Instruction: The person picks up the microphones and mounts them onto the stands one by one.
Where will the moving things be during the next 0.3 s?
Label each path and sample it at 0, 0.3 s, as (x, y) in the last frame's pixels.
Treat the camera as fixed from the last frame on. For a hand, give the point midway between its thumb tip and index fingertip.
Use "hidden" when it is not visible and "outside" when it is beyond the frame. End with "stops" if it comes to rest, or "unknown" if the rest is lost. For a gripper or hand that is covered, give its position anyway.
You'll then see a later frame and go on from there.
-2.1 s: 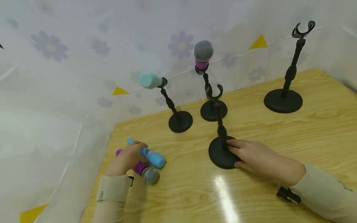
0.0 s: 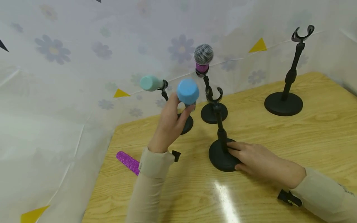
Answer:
blue microphone: (187, 97) (192, 82)
left hand: (193, 99) (200, 83)

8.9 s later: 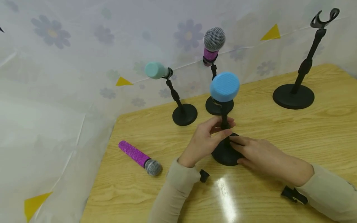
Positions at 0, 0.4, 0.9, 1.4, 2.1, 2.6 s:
black microphone stand: (225, 126) (224, 126) (225, 126) (225, 128) (204, 115) (199, 108)
left hand: (235, 126) (236, 127) (236, 128) (229, 152) (205, 130) (196, 124)
right hand: (236, 154) (236, 153) (235, 154) (234, 153) (217, 138) (210, 131)

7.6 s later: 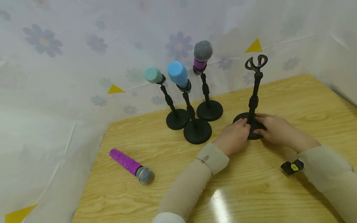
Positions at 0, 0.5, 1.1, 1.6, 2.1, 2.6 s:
black microphone stand: (254, 102) (244, 113) (235, 127) (229, 134) stops
left hand: (250, 131) (242, 140) (232, 153) (227, 161) (206, 155) (160, 148)
right hand: (256, 124) (248, 135) (240, 148) (234, 155) stops

